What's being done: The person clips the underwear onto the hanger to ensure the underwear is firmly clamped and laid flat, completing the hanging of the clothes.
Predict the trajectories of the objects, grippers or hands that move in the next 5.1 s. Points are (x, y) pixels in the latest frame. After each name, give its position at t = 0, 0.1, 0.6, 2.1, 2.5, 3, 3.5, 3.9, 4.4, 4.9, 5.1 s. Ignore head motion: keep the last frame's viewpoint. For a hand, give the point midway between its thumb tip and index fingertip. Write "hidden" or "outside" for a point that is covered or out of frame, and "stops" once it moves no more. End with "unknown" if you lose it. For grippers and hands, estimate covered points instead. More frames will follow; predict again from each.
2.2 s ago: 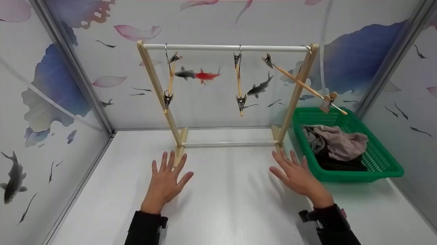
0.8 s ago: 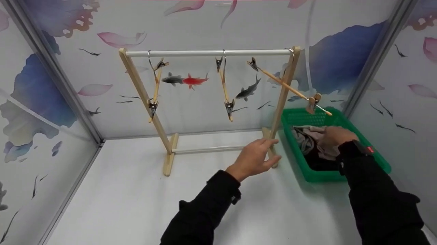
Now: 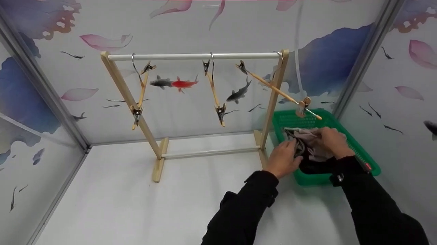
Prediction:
pink underwear with cream waistband: (313, 143) (311, 143) (298, 137) (219, 198) (216, 206) (211, 199) (202, 207) (203, 206) (201, 207) (199, 208) (197, 207)
left hand: (301, 148) (300, 146) (289, 133) (216, 189) (215, 190) (213, 172) (209, 180) (195, 172) (190, 167) stops
right hand: (316, 138) (315, 135) (304, 121) (225, 219) (229, 200) (228, 179) (216, 177) (221, 189) (229, 191) (235, 196) (239, 196)

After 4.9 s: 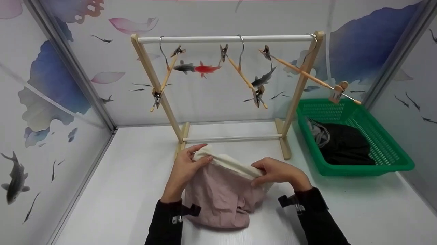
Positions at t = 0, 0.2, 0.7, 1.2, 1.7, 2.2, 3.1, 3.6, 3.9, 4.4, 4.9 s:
pink underwear with cream waistband: (223, 189) (221, 188) (223, 185) (224, 174) (223, 168) (219, 181) (224, 174) (229, 168) (232, 170) (234, 168) (241, 174)
left hand: (213, 152) (211, 150) (205, 149) (193, 143) (199, 143) (199, 151) (195, 151) (194, 147) (195, 147) (191, 144) (187, 150)
right hand: (256, 182) (259, 182) (263, 165) (274, 143) (271, 137) (255, 149) (265, 143) (278, 132) (282, 131) (288, 133) (303, 136)

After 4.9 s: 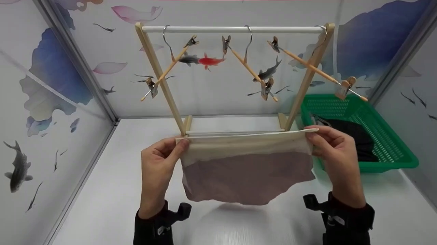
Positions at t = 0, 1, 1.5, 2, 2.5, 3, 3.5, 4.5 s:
pink underwear with cream waistband: (246, 167) (239, 180) (238, 179) (236, 186) stops
left hand: (192, 142) (203, 148) (205, 142) (219, 151) (226, 172) (222, 179) (221, 177) (218, 162)
right hand: (309, 131) (276, 144) (275, 139) (276, 136) (260, 161) (263, 173) (263, 174) (262, 162)

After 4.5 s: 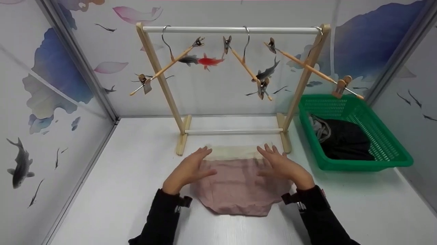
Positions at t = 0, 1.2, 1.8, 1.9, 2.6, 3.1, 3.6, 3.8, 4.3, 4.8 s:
wooden clip hanger: (171, 63) (171, 63) (173, 63) (174, 64) (175, 59) (183, 74) (200, 95) (211, 102) (234, 113) (246, 131)
left hand: (216, 160) (144, 91) (150, 87) (151, 88) (157, 91) (183, 116) (200, 134) (201, 132) (207, 123) (211, 120)
right hand: (260, 160) (216, 98) (192, 78) (187, 75) (174, 64) (184, 83) (204, 108) (215, 113) (239, 125) (255, 143)

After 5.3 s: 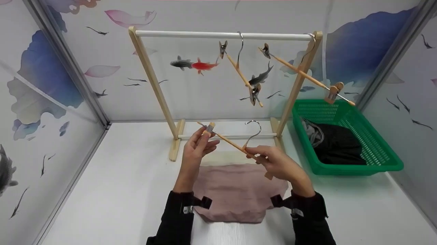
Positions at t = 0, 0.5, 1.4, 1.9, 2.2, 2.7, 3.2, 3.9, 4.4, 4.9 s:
wooden clip hanger: (240, 149) (244, 153) (232, 133) (234, 131) (236, 132) (235, 133) (232, 139) (232, 147) stops
left hand: (211, 131) (213, 136) (197, 129) (199, 128) (202, 128) (200, 133) (205, 140) (210, 150) (212, 154) (213, 153)
right hand: (252, 155) (256, 157) (279, 133) (275, 130) (275, 131) (270, 133) (265, 140) (262, 147) stops

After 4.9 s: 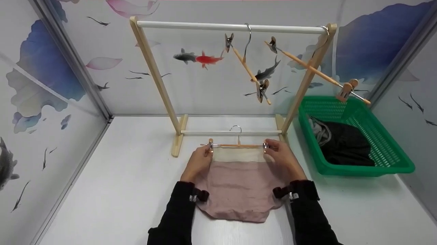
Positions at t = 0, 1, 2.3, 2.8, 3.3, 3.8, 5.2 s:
pink underwear with cream waistband: (239, 183) (239, 183) (229, 185) stops
left hand: (216, 149) (207, 149) (213, 154) (214, 154) (213, 153) (209, 148) (212, 144)
right hand: (269, 145) (237, 143) (216, 148) (215, 149) (214, 146) (213, 138) (217, 133)

